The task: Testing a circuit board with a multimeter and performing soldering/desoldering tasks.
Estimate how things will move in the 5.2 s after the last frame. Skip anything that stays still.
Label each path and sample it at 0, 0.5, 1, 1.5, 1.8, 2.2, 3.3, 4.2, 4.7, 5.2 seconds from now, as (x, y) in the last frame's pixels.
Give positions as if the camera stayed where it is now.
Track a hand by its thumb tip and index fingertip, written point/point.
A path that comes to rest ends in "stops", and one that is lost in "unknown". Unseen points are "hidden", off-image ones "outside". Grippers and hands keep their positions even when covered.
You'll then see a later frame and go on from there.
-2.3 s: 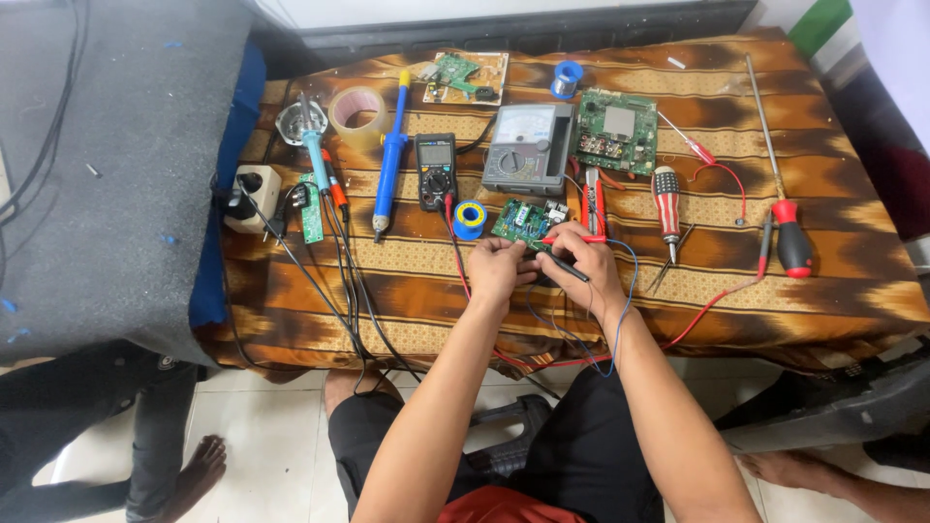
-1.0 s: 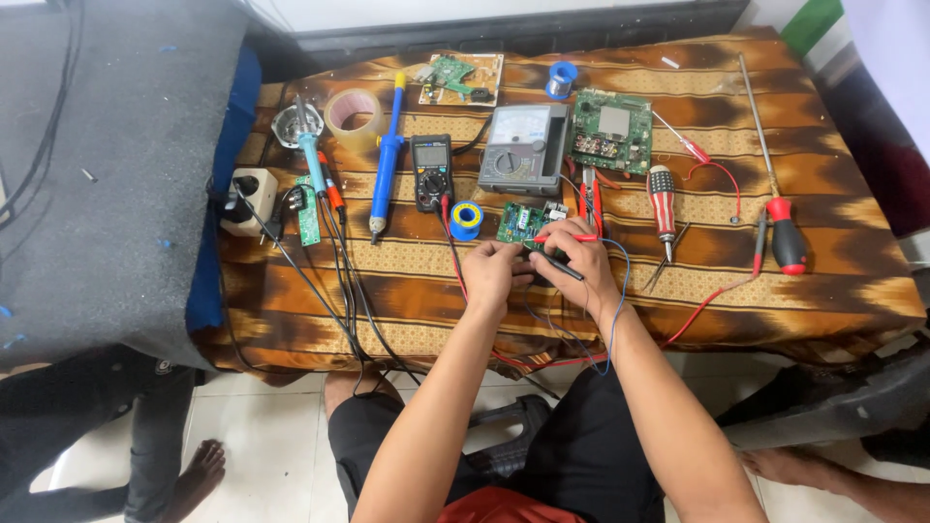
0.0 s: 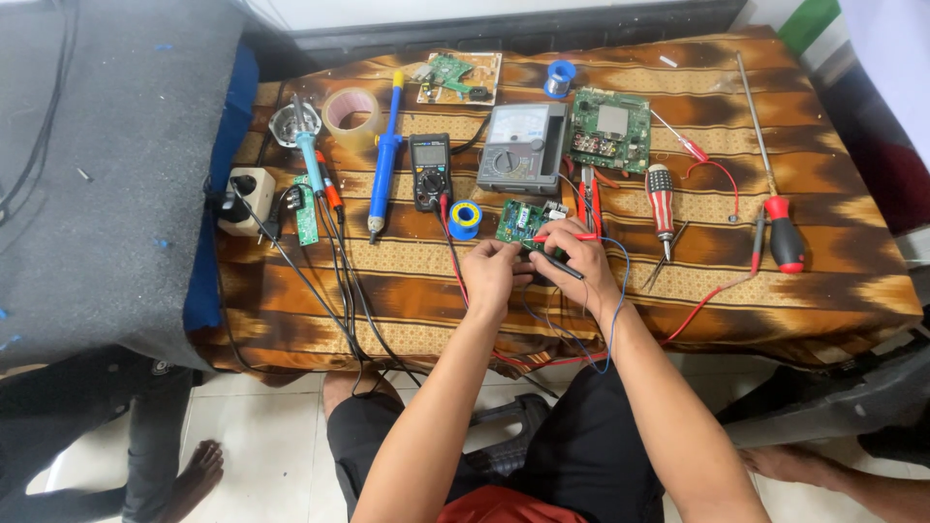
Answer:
left hand: (517, 243)/(518, 252) (518, 244)/(519, 252) (518, 245)/(518, 252) (516, 245)/(517, 252) (515, 243)/(517, 248) (492, 234)/(500, 231) (509, 238)/(516, 246) stops

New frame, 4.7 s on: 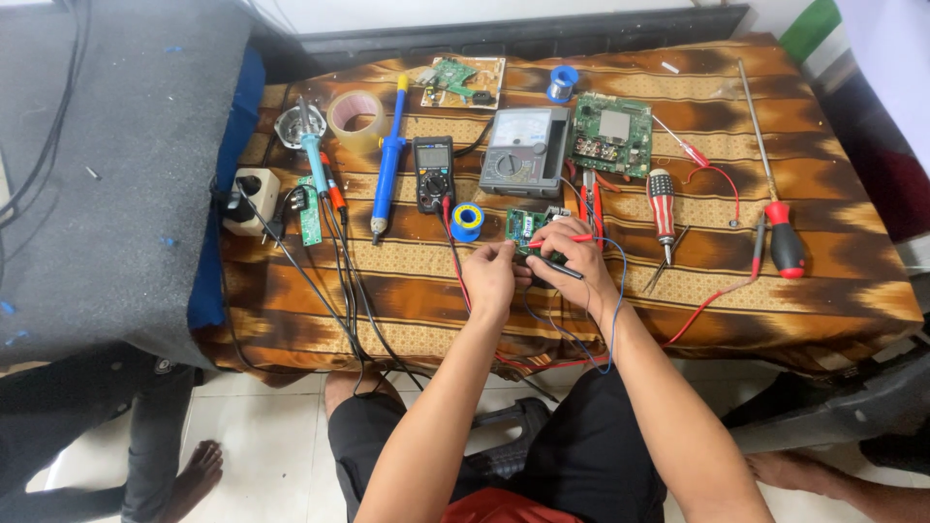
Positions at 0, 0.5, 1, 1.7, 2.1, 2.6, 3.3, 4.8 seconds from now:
red multimeter probe: (562, 240) (564, 240) (619, 248) (611, 245) stops
black multimeter probe: (559, 267) (560, 268) (618, 274) (602, 271) stops
left hand: (510, 242)/(516, 249) (511, 243)/(516, 248) (529, 240)/(497, 229) (539, 239)/(518, 235) (539, 241)/(520, 239) stops
right hand: (528, 256)/(547, 261) (528, 256)/(548, 262) (584, 259)/(600, 263) (571, 261)/(585, 263) stops

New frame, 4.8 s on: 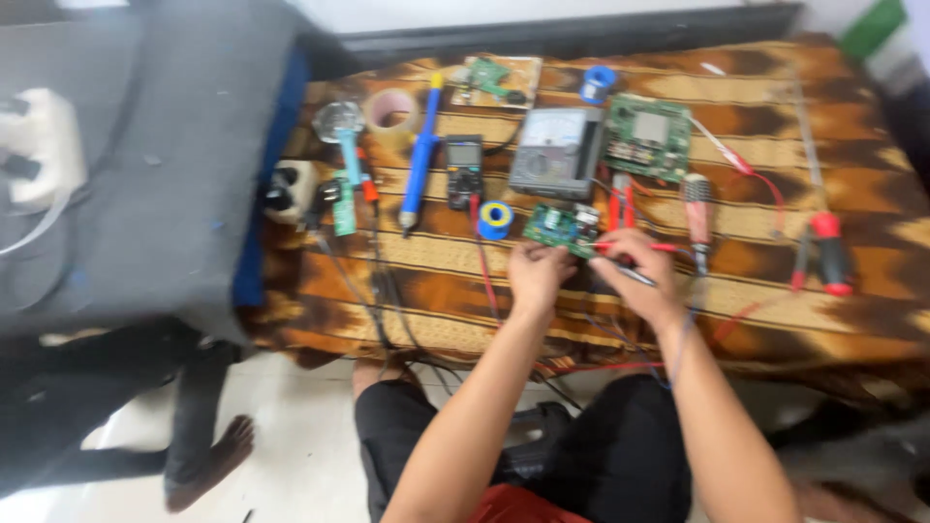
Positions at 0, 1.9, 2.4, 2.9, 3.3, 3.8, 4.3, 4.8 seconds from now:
red multimeter probe: (636, 245) (743, 273) stops
black multimeter probe: (631, 272) (724, 236) stops
light blue soldering iron: (347, 142) (570, 284) (759, 426) (664, 326) (612, 271) (591, 264) (651, 247) (659, 261)
blue solder spool with yellow label: (494, 219) (494, 219) (494, 219) (495, 216) (491, 241) (549, 330) (508, 280) (487, 229)
left hand: (564, 245)/(546, 244) (571, 339)/(544, 301) (459, 287)/(452, 265) (497, 231)/(487, 190) (499, 246)/(484, 218) (555, 311)/(564, 307) (518, 264)/(505, 268) (501, 222)/(490, 217)
right hand: (591, 259)/(606, 262) (605, 339)/(579, 313) (789, 404)/(828, 444) unknown

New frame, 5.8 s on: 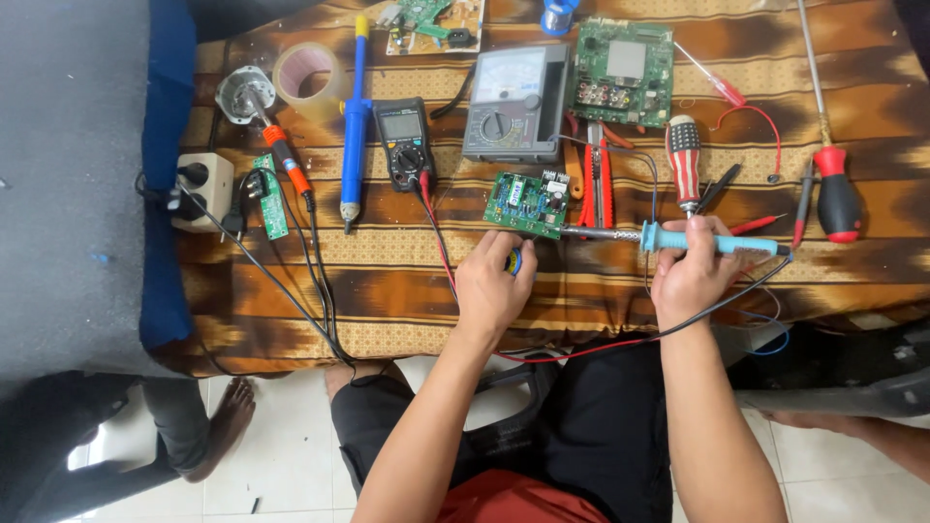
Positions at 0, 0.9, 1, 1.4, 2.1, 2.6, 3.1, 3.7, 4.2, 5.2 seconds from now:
blue solder spool with yellow label: (513, 261) (514, 260) (514, 259) (513, 260) (513, 261) (512, 261) (480, 256) (440, 251) stops
left hand: (528, 244)/(522, 248) (530, 243)/(522, 248) (530, 243)/(523, 247) (530, 243)/(523, 248) (530, 244)/(524, 248) (529, 243)/(522, 247) (503, 227)/(474, 191) (539, 237)/(505, 209) (537, 236)/(508, 214) (534, 232)/(508, 210)
right hand: (696, 218)/(671, 226) (691, 218)/(667, 225) (691, 217)/(666, 225) (693, 218)/(669, 226) (690, 223)/(666, 230) (688, 224)/(664, 230) (698, 227)/(680, 237) (709, 235)/(683, 236) (710, 242)/(685, 242) (691, 248)/(675, 246)

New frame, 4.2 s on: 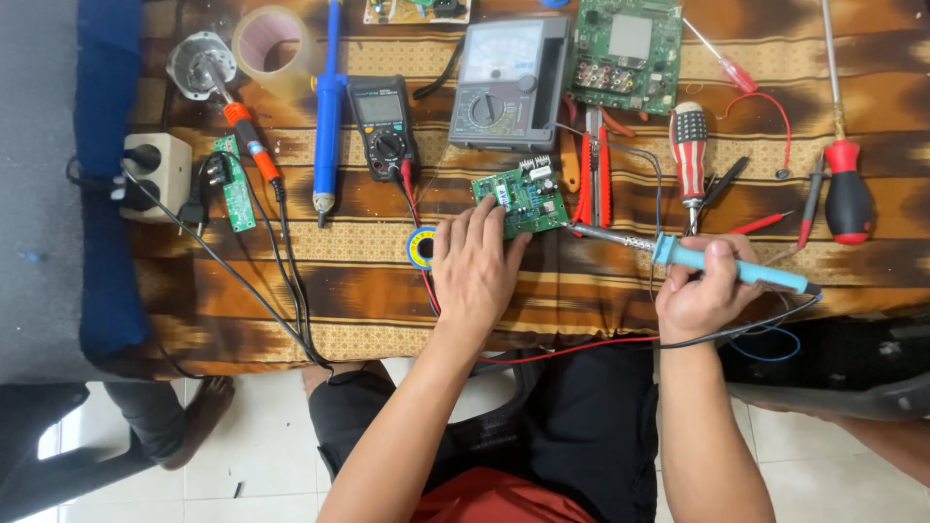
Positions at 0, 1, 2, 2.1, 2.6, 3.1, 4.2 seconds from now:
right hand: (717, 244)/(690, 242) (696, 250)/(678, 246) stops

